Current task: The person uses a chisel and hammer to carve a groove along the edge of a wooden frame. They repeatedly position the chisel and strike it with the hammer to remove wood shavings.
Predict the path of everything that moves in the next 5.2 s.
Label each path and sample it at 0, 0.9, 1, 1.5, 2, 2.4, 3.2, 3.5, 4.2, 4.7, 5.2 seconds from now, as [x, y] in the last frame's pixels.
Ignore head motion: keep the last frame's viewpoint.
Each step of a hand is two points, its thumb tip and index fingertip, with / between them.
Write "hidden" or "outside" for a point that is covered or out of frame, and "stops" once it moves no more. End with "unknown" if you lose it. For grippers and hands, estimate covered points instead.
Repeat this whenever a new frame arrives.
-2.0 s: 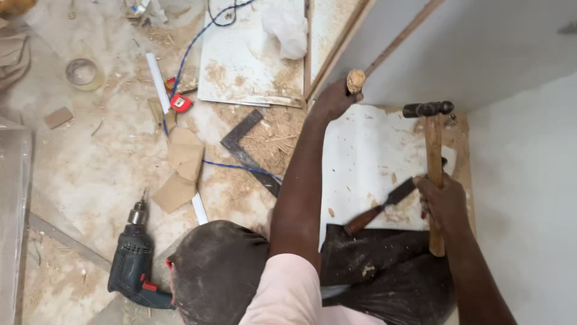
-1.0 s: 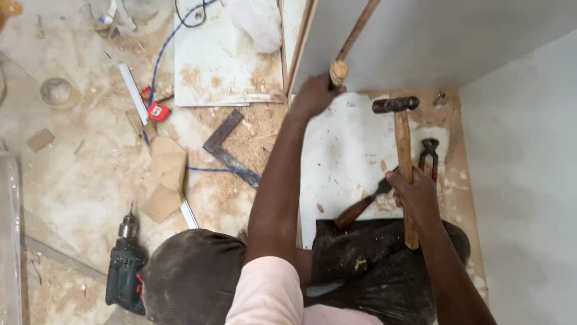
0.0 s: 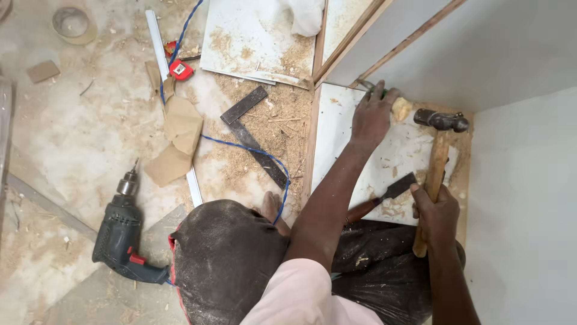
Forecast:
ball-peen hammer with wooden handle: [437, 164] [419, 160] [427, 163] [444, 184] [437, 174] [412, 161] [426, 172] [438, 161] [457, 176] [434, 161] [436, 161]
chisel with pale wooden handle: [386, 99] [384, 100] [384, 102] [378, 111] [378, 108] [375, 106] [379, 100] [381, 99] [384, 100] [373, 118] [375, 101]
left hand: [383, 108]/[396, 93] [382, 111]/[393, 95] [382, 110]/[395, 95] [377, 120]/[387, 101] [381, 124]/[388, 105] [379, 118]/[385, 101] [382, 114]/[389, 95] [382, 108]/[390, 92] [383, 109]/[388, 92] [372, 127]/[382, 115] [375, 112]/[384, 93]
right hand: [413, 186]/[416, 193] [411, 178]/[419, 186] [415, 179]/[424, 182] [424, 184]/[425, 189] [422, 182]/[422, 184] [409, 176]/[417, 177] [412, 180]/[418, 175] [413, 175]/[417, 176] [421, 176]/[417, 179] [413, 181]/[414, 187] [413, 182]/[415, 184]

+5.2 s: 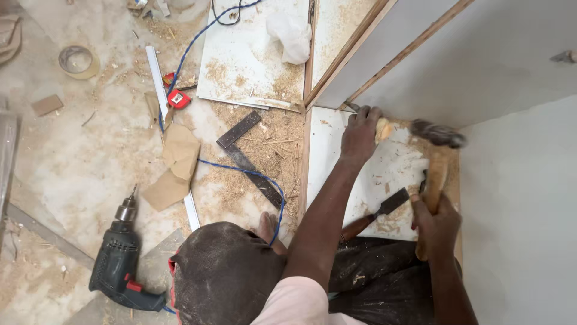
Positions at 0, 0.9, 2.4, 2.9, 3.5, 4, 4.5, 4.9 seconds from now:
ball-peen hammer with wooden handle: [436, 177] [405, 160] [400, 159] [382, 159] [406, 161] [402, 167] [398, 172] [396, 173]
chisel with pale wooden handle: [371, 122] [366, 110] [363, 107] [355, 116] [357, 104] [360, 101] [360, 106] [367, 111]
left hand: [373, 132]/[380, 114] [365, 117]/[367, 110] [369, 113]/[367, 104] [363, 120]/[363, 110] [365, 117]/[357, 108] [369, 115]/[368, 101] [373, 116]/[370, 107] [380, 120]/[380, 115]
right hand: [416, 199]/[418, 200] [398, 181]/[407, 179] [393, 183]/[396, 182] [382, 185]/[388, 184] [399, 191]/[402, 189] [395, 194]/[398, 194] [390, 197]/[395, 197] [388, 197]/[394, 197]

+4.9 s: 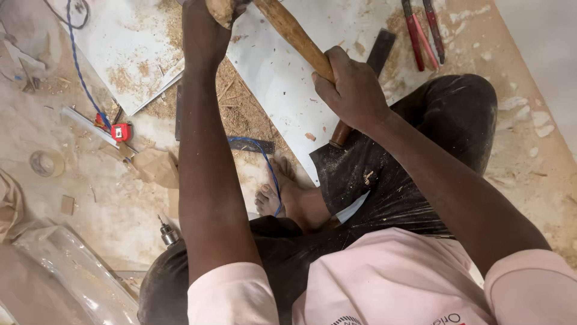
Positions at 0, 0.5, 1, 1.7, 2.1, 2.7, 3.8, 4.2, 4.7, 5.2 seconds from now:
ball-peen hammer with wooden handle: [300, 42] [302, 49] [294, 34] [288, 42] [291, 26] [300, 18] [290, 48] [284, 45] [278, 40] [292, 22]
chisel with pale wooden handle: [220, 9] [232, 16] [232, 17] [232, 19] outside outside [229, 5] outside [219, 2] [217, 18]
left hand: [242, 1]/outside [241, 10]/[237, 10] unknown
right hand: [314, 76]/[326, 67] [315, 77]/[325, 67] [313, 66]/[322, 52] [308, 72]/[318, 60] [309, 64]/[320, 51] [317, 59]/[331, 54] [320, 74]/[329, 58] [315, 63]/[324, 51] [310, 59]/[319, 46] [320, 46]/[332, 34]

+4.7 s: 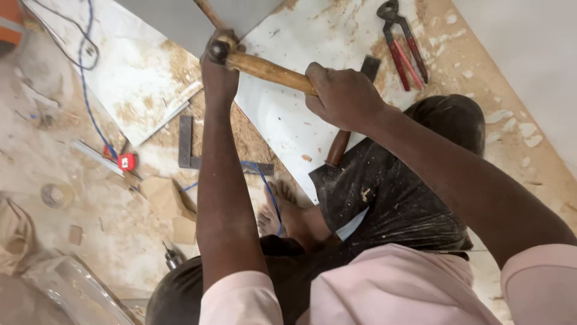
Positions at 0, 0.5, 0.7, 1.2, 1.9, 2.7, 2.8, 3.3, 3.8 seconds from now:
ball-peen hammer with wooden handle: [281, 76] [294, 60] [299, 86] [301, 109] [289, 124] [282, 87] [274, 104] [273, 94] [263, 118]
chisel with pale wooden handle: [226, 42] [225, 56] [227, 58] [229, 67] [228, 63] [221, 60] [217, 58] [214, 55] [211, 50]
left hand: [238, 41]/[236, 34] [239, 43]/[228, 26] [233, 53]/[230, 36] [238, 60]/[235, 52] [239, 52]/[236, 48] [236, 51]/[228, 37] [234, 49]/[227, 37] [238, 48]/[232, 35] [233, 41]/[226, 33]
right hand: [311, 91]/[319, 80] [321, 81]/[331, 70] [323, 94]/[331, 80] [323, 94]/[332, 87] [319, 106]/[328, 94] [304, 97]/[316, 90] [301, 102]/[312, 92] [297, 105]/[306, 96] [291, 124]/[298, 108]

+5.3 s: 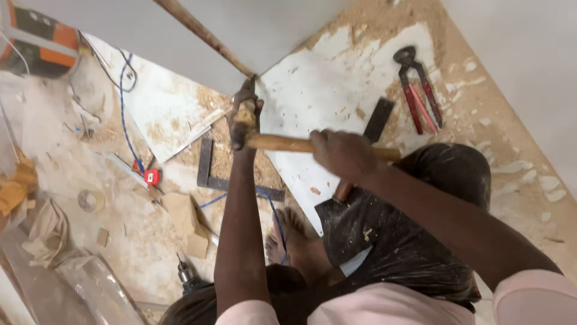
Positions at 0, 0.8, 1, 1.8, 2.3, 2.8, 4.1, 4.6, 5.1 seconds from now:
ball-peen hammer with wooden handle: [298, 145] [278, 155] [276, 138] [317, 91] [333, 112] [342, 111] [311, 129] [331, 155] [329, 152]
chisel with pale wooden handle: [247, 107] [239, 95] [237, 92] [237, 88] [257, 100] [238, 76] [249, 87] [262, 116] [264, 112]
left hand: [248, 108]/[254, 93] [255, 86]/[250, 74] [251, 92]/[256, 80] [256, 81]/[250, 79] [265, 90]/[264, 92] [259, 76]/[250, 74] [261, 88]/[258, 80] [263, 114]/[266, 104] [265, 111]/[266, 101]
right hand: [314, 149]/[322, 147] [303, 161]/[310, 143] [299, 157]/[306, 142] [329, 126]/[336, 119] [348, 145]/[357, 140] [353, 148]/[363, 144] [335, 140]/[341, 127] [352, 160]/[352, 141] [343, 155]/[347, 138]

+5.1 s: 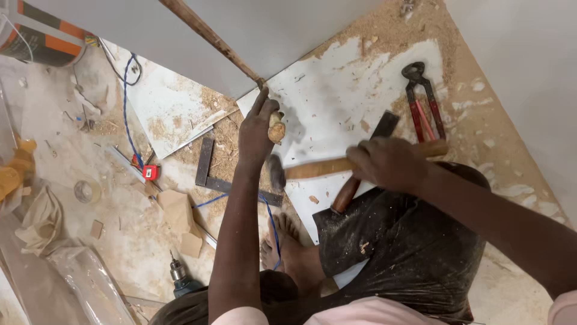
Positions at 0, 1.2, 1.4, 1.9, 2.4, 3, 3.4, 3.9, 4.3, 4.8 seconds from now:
ball-peen hammer with wooden handle: [335, 165] [332, 182] [339, 177] [351, 172] [344, 142] [345, 133] [335, 121] [396, 100] [391, 110] [373, 114]
chisel with pale wooden handle: [273, 119] [271, 119] [277, 123] [282, 122] [282, 110] [281, 102] [281, 95] [313, 121] [296, 100] [291, 95]
left hand: [274, 118]/[276, 109] [278, 111]/[280, 105] [281, 119]/[284, 110] [276, 120]/[283, 111] [282, 119]/[283, 102] [281, 108]/[280, 94] [274, 100]/[276, 87] [316, 124]/[317, 113] [305, 107]/[299, 95] [304, 102]/[291, 87]
right hand: [350, 170]/[355, 153] [350, 194]/[356, 173] [358, 183]/[363, 163] [362, 165]/[363, 147] [363, 155]/[368, 140] [360, 153]/[363, 135] [353, 140]/[359, 124] [393, 135]/[405, 125] [391, 143]/[402, 138] [377, 148]/[387, 142]

